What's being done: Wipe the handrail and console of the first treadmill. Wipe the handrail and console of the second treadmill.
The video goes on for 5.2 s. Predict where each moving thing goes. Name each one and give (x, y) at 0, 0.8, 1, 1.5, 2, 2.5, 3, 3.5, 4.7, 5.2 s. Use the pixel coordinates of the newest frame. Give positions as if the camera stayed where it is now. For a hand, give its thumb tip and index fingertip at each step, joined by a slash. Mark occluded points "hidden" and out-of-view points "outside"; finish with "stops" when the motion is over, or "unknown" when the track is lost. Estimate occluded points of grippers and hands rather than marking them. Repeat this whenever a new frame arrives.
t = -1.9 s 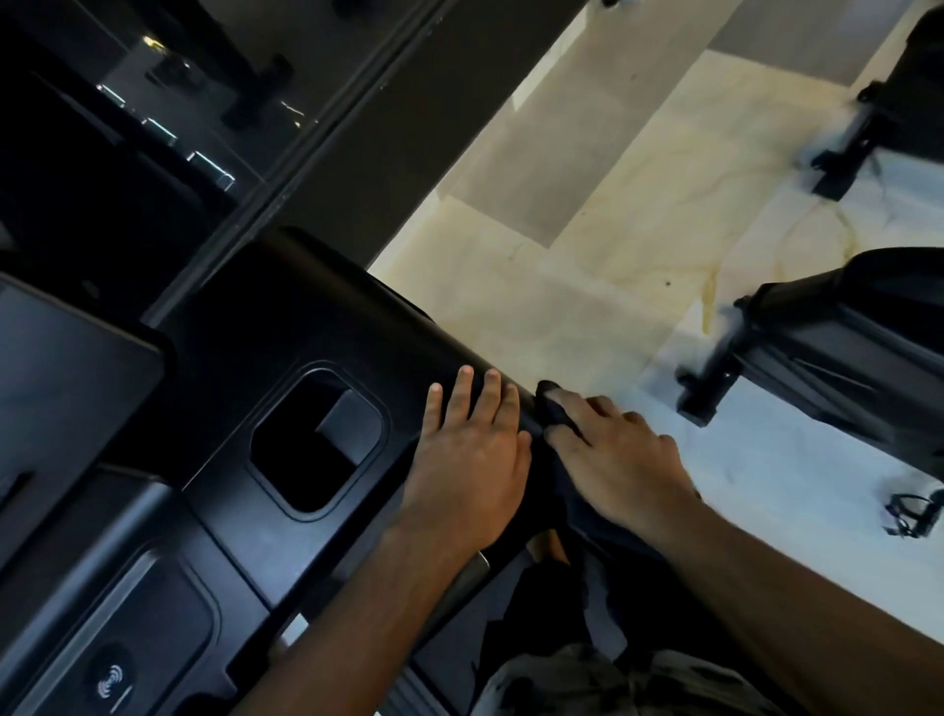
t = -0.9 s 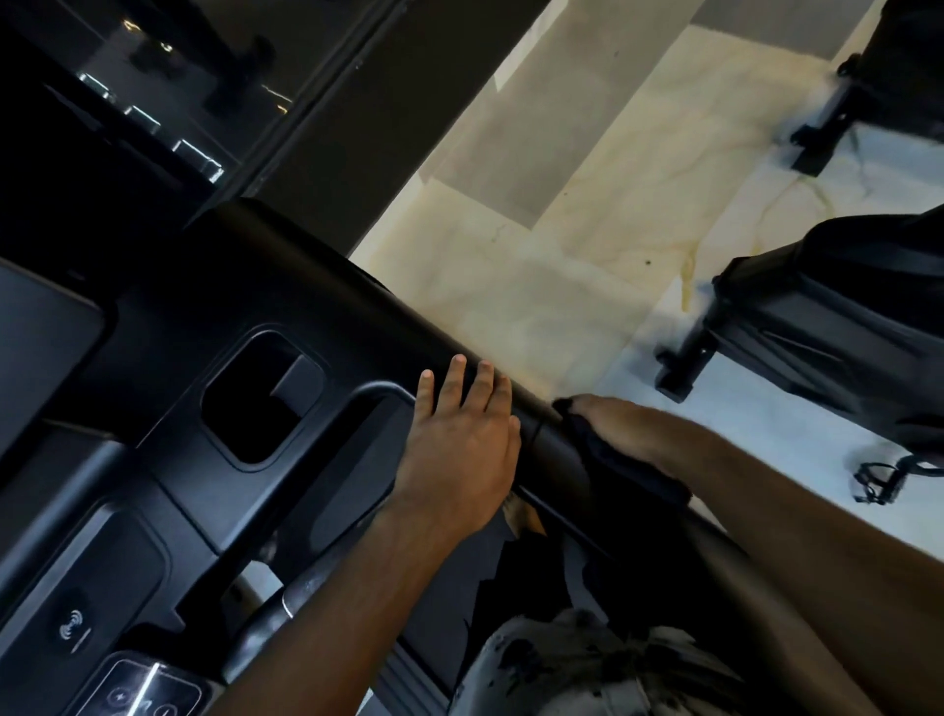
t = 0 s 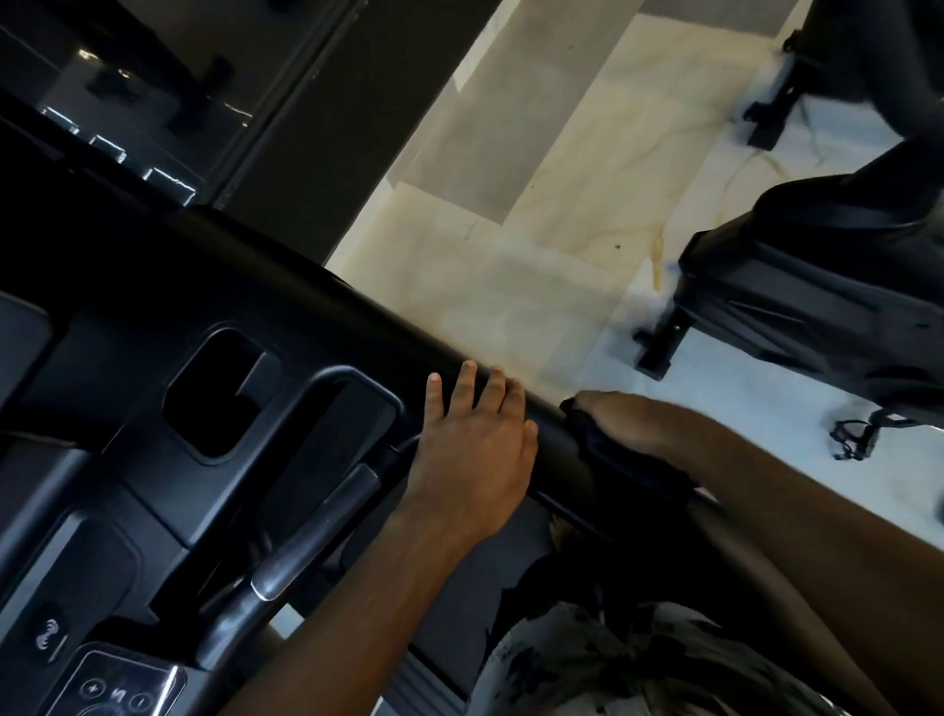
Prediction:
dark navy cloth: (622, 464) (666, 531) (713, 555) (767, 548) (813, 596) (897, 633) outside outside hidden hidden
left hand: (529, 416)/(515, 370) (609, 467)/(585, 409) (628, 480)/(596, 416) (688, 513)/(650, 447) (758, 549)/(708, 479) (802, 585)/(752, 509) (872, 637)/(815, 546) outside/(916, 607) unknown
right hand: (581, 404)/(577, 427) (638, 455)/(625, 438) (670, 472)/(660, 455) (734, 487)/(721, 483) (820, 570)/(772, 521) (857, 552)/(823, 547) (941, 605)/(906, 604) outside unknown

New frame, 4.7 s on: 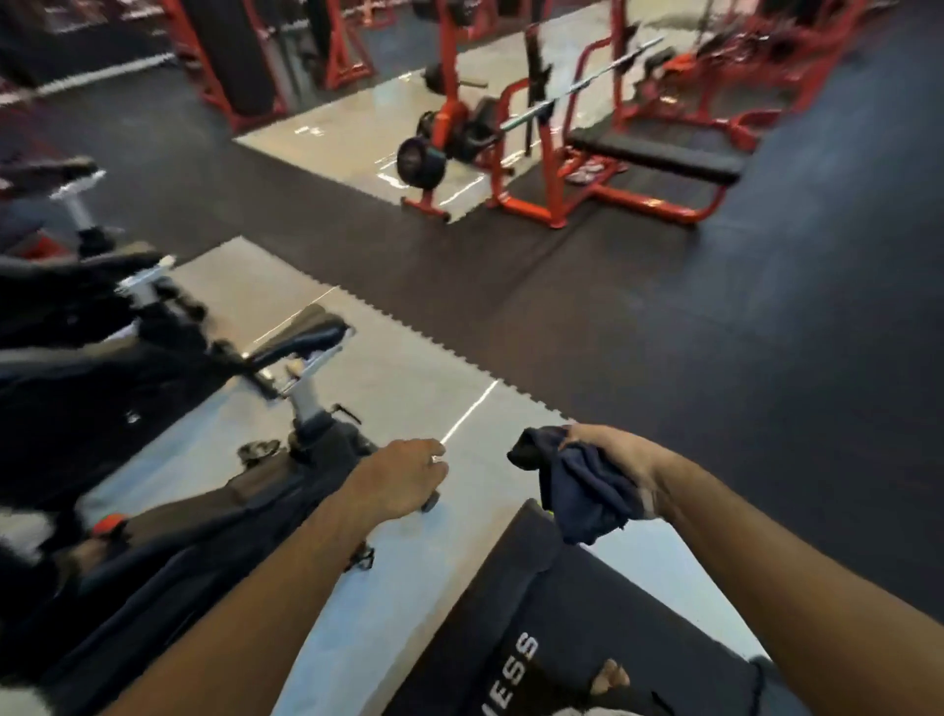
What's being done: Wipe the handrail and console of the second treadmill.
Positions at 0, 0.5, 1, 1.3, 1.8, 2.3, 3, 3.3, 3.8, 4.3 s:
dark navy cloth: (580, 484) (806, 397) outside outside outside outside outside hidden hidden hidden
left hand: (455, 454)/(456, 442) (707, 322)/(698, 320) (872, 271)/(867, 281) outside outside outside unknown
right hand: (559, 441)/(564, 464) (818, 370)/(799, 372) outside outside outside outside unknown

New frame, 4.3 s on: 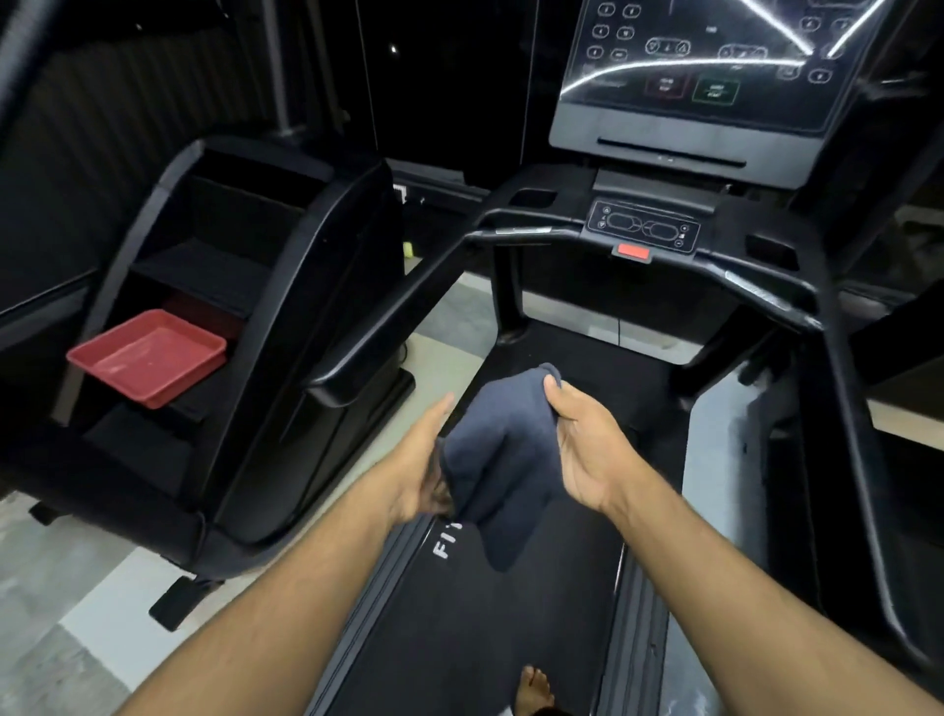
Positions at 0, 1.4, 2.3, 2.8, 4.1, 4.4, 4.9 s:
dark navy cloth: (501, 458) (495, 243) (476, 244) (463, 265) (310, 356) (308, 360) (355, 353)
left hand: (460, 396)/(490, 444) (468, 250)/(469, 232) (451, 191)/(446, 191) (465, 269)/(399, 263) (305, 370)/(297, 364) stops
right hand: (544, 385)/(516, 385) (506, 212)/(501, 185) (478, 232)/(461, 241) (459, 248)/(433, 216) (307, 365)/(288, 359) (316, 363)/(290, 365) (313, 353)/(312, 358)

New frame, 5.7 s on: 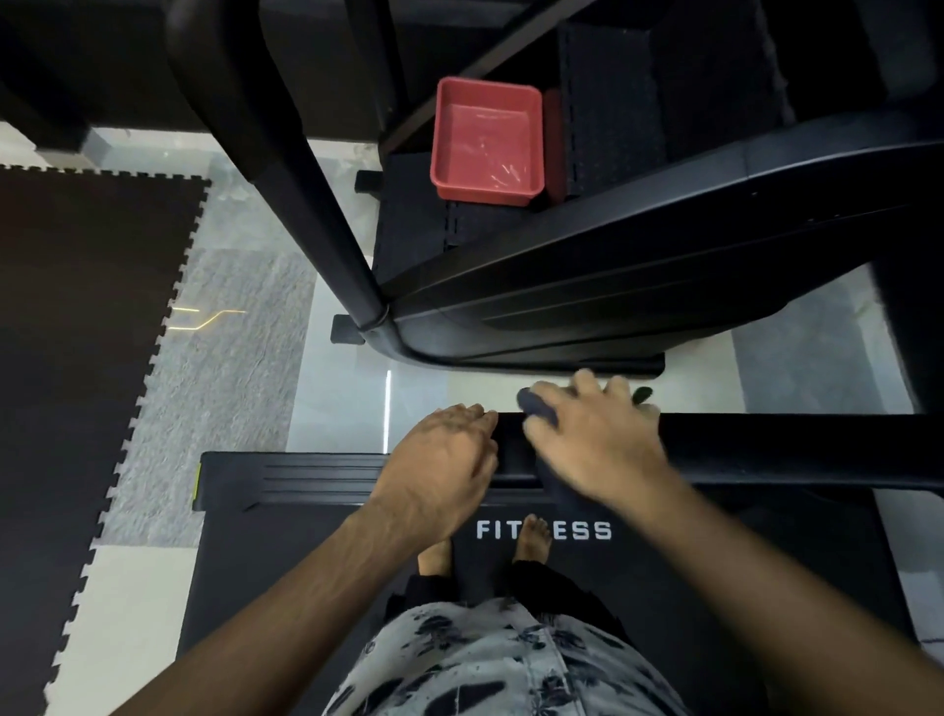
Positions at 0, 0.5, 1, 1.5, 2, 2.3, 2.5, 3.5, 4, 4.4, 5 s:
dark navy cloth: (549, 421) (618, 414) (665, 444) (646, 414) (739, 421) (745, 413) (784, 448) (844, 413) (892, 451) (922, 423) outside
left hand: (496, 435)/(499, 399) (544, 445)/(540, 405) (587, 445)/(574, 405) (603, 448)/(591, 407) (655, 448)/(634, 405) (680, 445)/(657, 404) (698, 445)/(673, 404) (769, 443)/(735, 406) (803, 445)/(765, 405) (830, 447)/(792, 407) (897, 450)/(840, 411)
right hand: (552, 397)/(559, 384) (576, 429)/(579, 394) (632, 394)/(622, 389) (648, 418)/(633, 387) (690, 412)/(680, 400) (716, 414)/(706, 394) (749, 388)/(736, 387) (810, 418)/(798, 395) (855, 397)/(841, 388) (863, 418)/(840, 398) (930, 430)/(902, 400)

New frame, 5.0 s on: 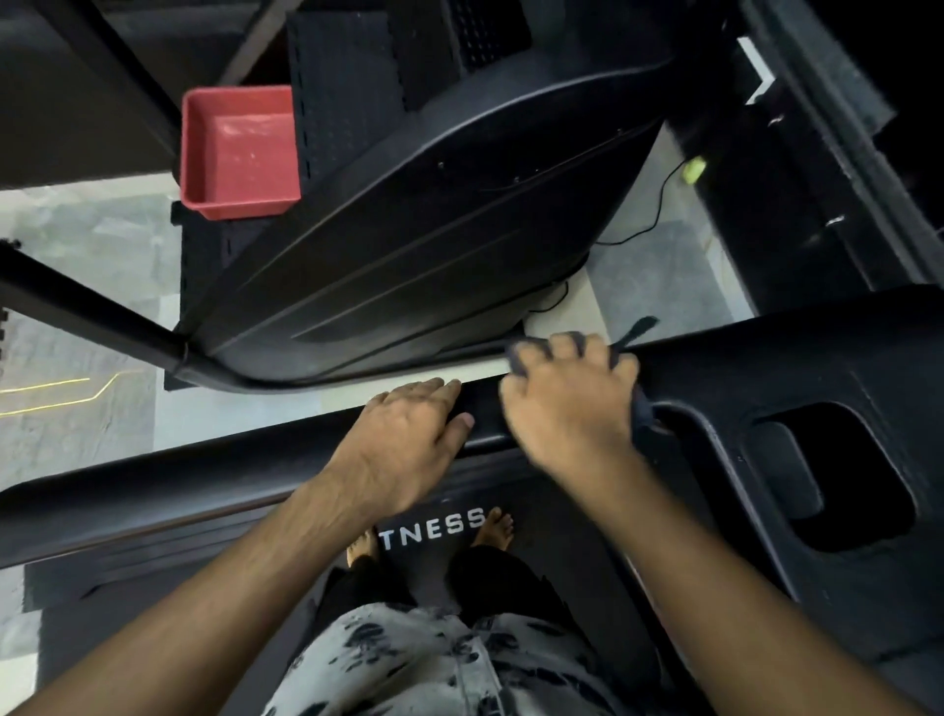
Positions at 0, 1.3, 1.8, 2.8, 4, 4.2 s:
dark navy cloth: (575, 369) (625, 354) (708, 340) (713, 337) (875, 309) (903, 295)
left hand: (470, 413)/(455, 380) (565, 380)/(557, 357) (600, 372)/(597, 344) (691, 352)/(688, 328) (800, 333)/(802, 295) (820, 332)/(825, 292)
right hand: (510, 384)/(515, 354) (591, 343)/(585, 327) (626, 330)/(632, 329) (726, 314)/(731, 297) (891, 277)/(909, 268) (873, 288)/(901, 266)

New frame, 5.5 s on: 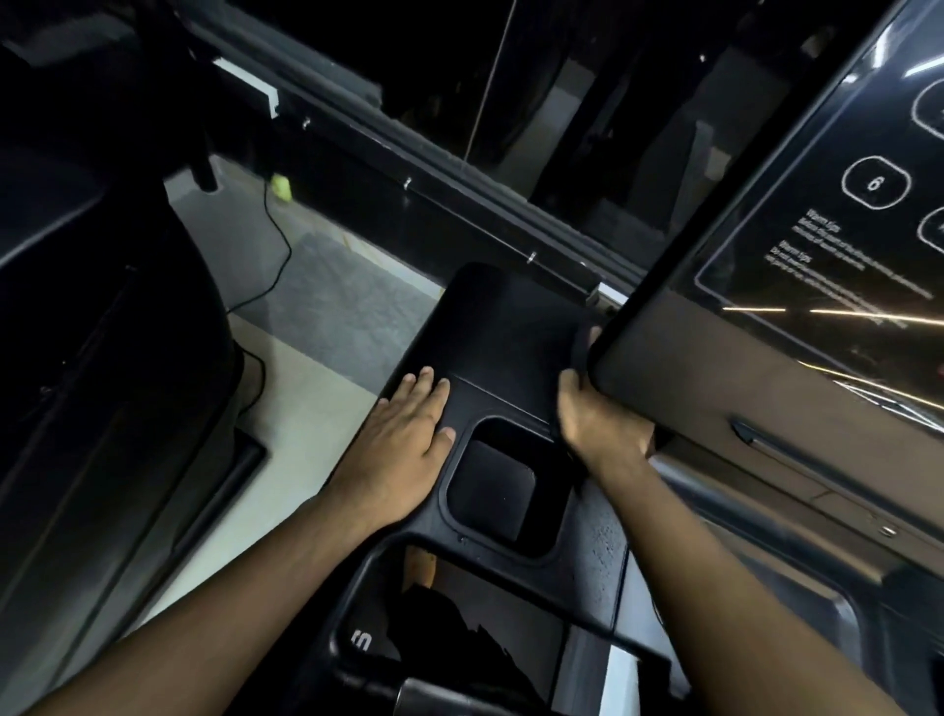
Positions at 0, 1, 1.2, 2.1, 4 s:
dark navy cloth: (587, 362) (541, 538) (486, 514) (450, 508) (548, 532)
left hand: (449, 423)/(442, 369) (400, 518)/(403, 455) (382, 542)/(384, 477) (382, 536)/(378, 477) (415, 492)/(415, 437)
right hand: (547, 383)/(578, 374) (482, 586)/(505, 491) (454, 632)/(430, 518) (444, 448)/(454, 463) (532, 534)/(535, 539)

